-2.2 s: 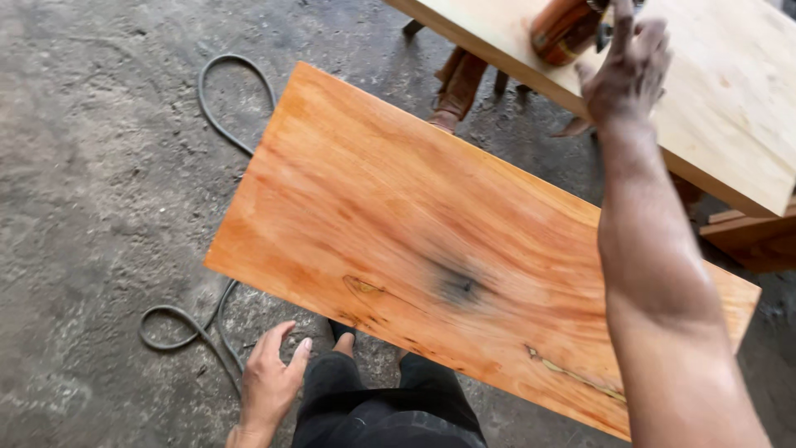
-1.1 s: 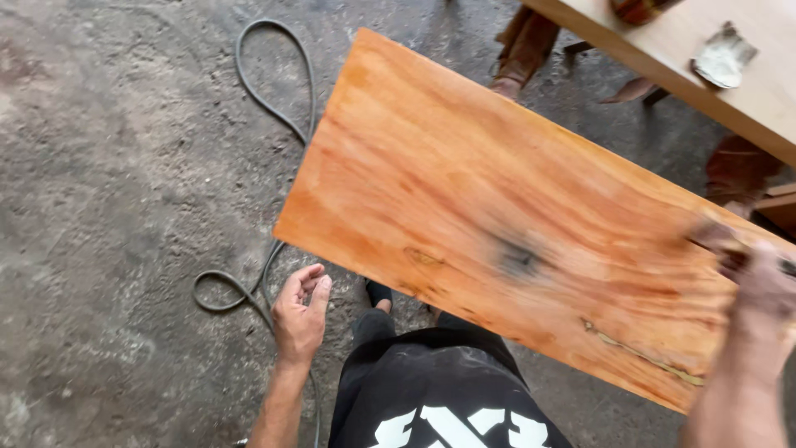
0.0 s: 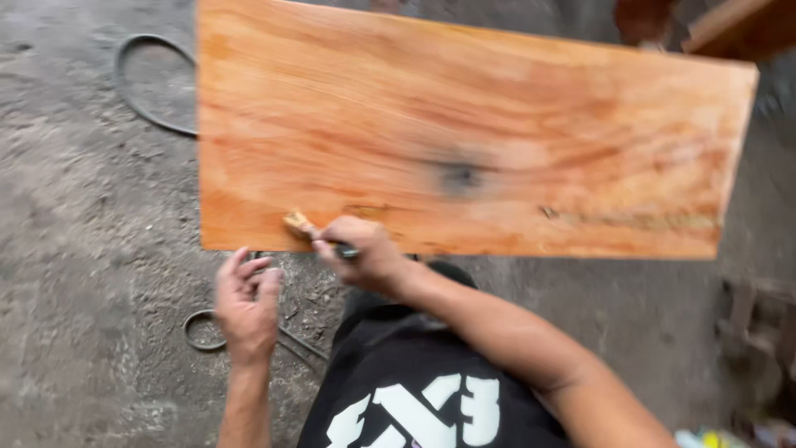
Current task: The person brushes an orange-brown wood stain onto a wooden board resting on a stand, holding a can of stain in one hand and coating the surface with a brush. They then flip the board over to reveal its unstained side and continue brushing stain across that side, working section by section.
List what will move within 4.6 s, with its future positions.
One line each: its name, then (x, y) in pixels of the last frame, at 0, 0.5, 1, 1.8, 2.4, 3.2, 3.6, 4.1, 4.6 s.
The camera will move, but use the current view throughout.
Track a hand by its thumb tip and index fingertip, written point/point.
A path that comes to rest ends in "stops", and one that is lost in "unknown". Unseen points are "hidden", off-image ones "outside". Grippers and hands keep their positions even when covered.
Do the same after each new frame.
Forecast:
wooden board with a dark knot: (466, 143) (466, 143) (466, 143) (466, 143) (449, 162) (464, 27) (477, 76) (546, 144) (461, 227)
paintbrush with yellow and black handle: (318, 236) (668, 253) (716, 237) (636, 19) outside stops
left hand: (271, 275)/(243, 253) (278, 261)/(262, 242) (316, 247)/(303, 228) (382, 277)/(392, 270) (378, 258)/(388, 237) (395, 100)/(412, 71) (409, 139)/(431, 143) (237, 96)/(242, 82) (256, 310)/(267, 268)
right hand: (334, 246)/(338, 243) (653, 246)/(643, 248) (703, 225)/(704, 226) unknown

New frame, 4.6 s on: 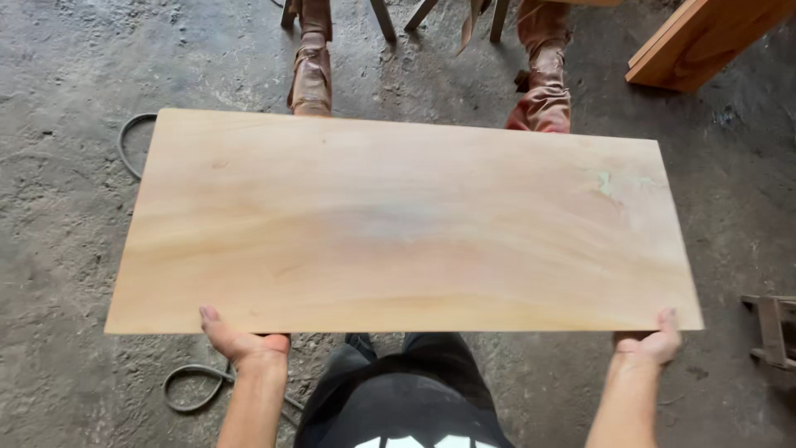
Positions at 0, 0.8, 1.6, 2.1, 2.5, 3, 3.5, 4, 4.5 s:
wooden board with a dark knot: (404, 224) (391, 186) (438, 164) (418, 146) stops
paintbrush with yellow and black handle: outside outside outside outside outside outside outside outside (586, 181)
left hand: (198, 307)/(218, 275) (182, 207)/(206, 192) (234, 225)/(243, 232) (287, 255)/(253, 239) (329, 220)/(269, 174) (335, 211)/(276, 157) stops
right hand: (681, 305)/(668, 285) (612, 328)/(595, 315) (660, 238)/(651, 254) (485, 67)/(501, 33) outside outside outside outside (600, 180)/(598, 178)

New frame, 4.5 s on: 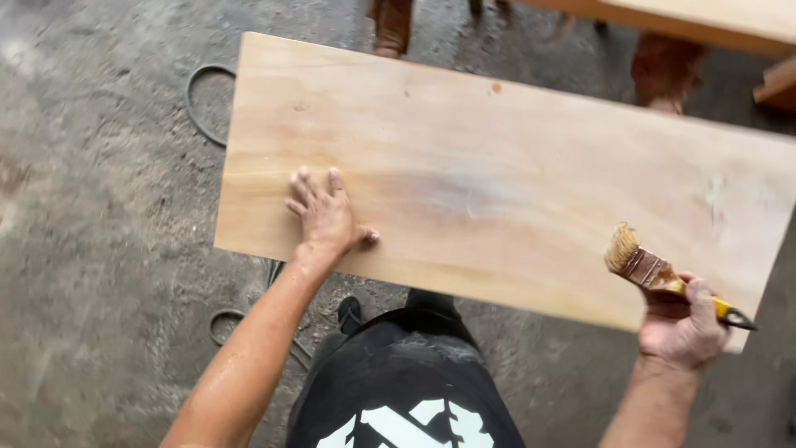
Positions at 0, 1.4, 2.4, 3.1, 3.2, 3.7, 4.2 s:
paintbrush with yellow and black handle: (672, 281) (566, 282) (565, 347) (408, 328) (453, 340) (459, 350) (543, 366)
left hand: (379, 235)/(328, 168) (362, 228)/(323, 152) (363, 222)/(327, 162) (356, 206)/(323, 171) (354, 205)/(319, 172) (351, 199)/(319, 165) (348, 204)/(312, 172)
right hand: (690, 276)/(688, 273) (566, 259)/(552, 275) (554, 320)/(545, 324) (413, 323)/(418, 310) (449, 333)/(448, 322) (461, 337)/(456, 326) (536, 353)/(537, 346)

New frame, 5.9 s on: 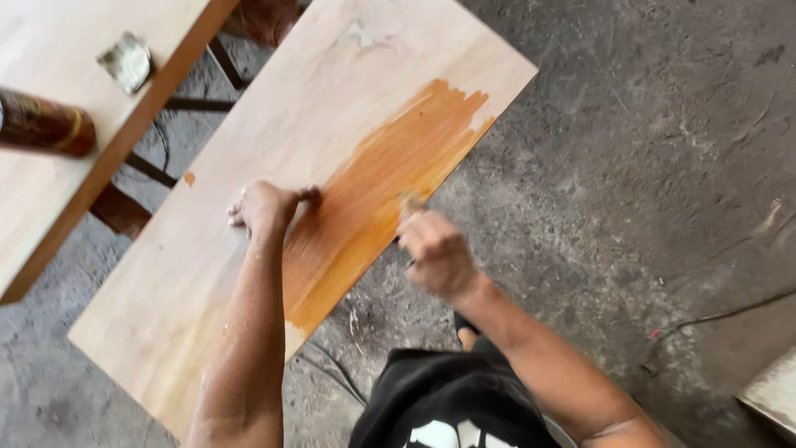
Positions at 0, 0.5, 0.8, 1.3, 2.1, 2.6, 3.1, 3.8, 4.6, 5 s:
paintbrush with yellow and black handle: (410, 221) (432, 172) (484, 64) (442, 85) (538, 80) (507, 44) (603, 97) (519, 156) (563, 113) (460, 212)
right hand: (426, 208)/(419, 221) (446, 144)/(445, 153) (473, 76)/(467, 94) (452, 75)/(442, 80) (521, 99)/(514, 99) (503, 35)/(500, 38) (588, 78)/(584, 77) (547, 129)/(537, 129) (559, 114)/(548, 118) (472, 207)/(466, 207)

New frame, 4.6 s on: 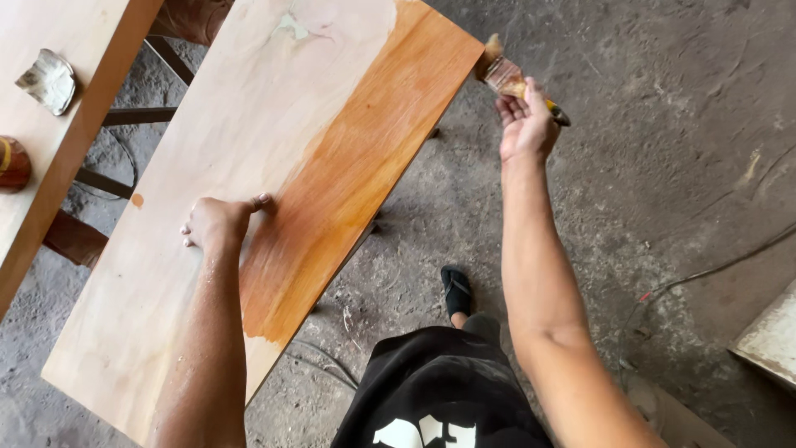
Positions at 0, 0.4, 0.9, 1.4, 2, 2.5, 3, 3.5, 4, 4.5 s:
paintbrush with yellow and black handle: (520, 87) (425, 203) (481, 150) (383, 189) (417, 17) (496, 27) (444, 7) outside (354, 82) (258, 335)
left hand: (267, 200)/(223, 218) (269, 202)/(223, 218) (271, 196)/(224, 214) (283, 189)/(211, 203) (285, 200)/(212, 213) (325, 240)/(320, 240) (367, 204)/(366, 216) (379, 225)/(374, 237) (374, 362)/(380, 364) outside
right hand: (515, 89)/(504, 95) (438, 196)/(431, 197) (476, 155)/(472, 148) (373, 186)/(375, 193) (406, 24)/(405, 27) (490, 8)/(489, 13) outside outside (356, 95)/(351, 95) (278, 327)/(269, 336)

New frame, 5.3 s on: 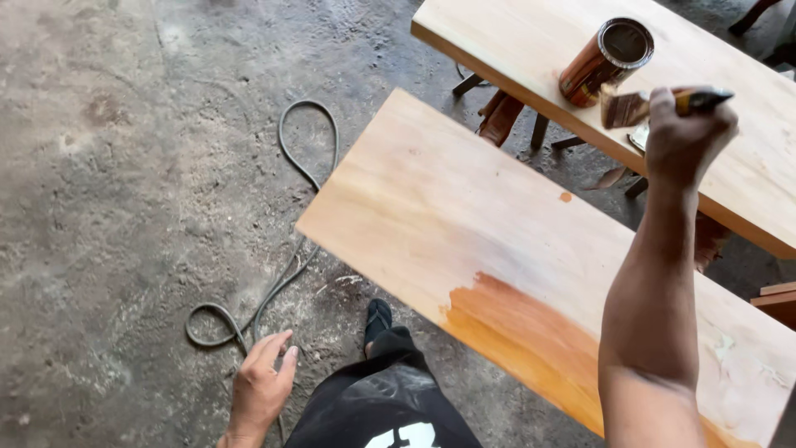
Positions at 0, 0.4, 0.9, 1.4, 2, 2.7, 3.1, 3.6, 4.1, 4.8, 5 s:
paintbrush with yellow and black handle: (659, 106) (659, 35) (690, 78) (620, 231) (499, 271) (389, 180) (422, 109) (373, 180) (326, 255) (403, 297) (507, 349)
left hand: (291, 354)/(286, 334) (271, 326)/(264, 305) (250, 320)/(245, 300) (272, 289)/(274, 270) (288, 253)/(296, 239) (237, 272)/(239, 256) (227, 280)/(229, 265) (239, 270)/(242, 257) (235, 263)/(241, 250) (241, 260)/(247, 249) (239, 256)/(238, 255)
right hand: (668, 99)/(668, 101) (663, 25)/(661, 26) (719, 65)/(718, 70) (643, 249)/(643, 246) (503, 274)/(501, 270) (385, 189)/(383, 182) (416, 121)/(415, 116) (360, 208)/(354, 198) (336, 266)/(341, 260) (406, 292)/(407, 296) (489, 326)/(485, 334)

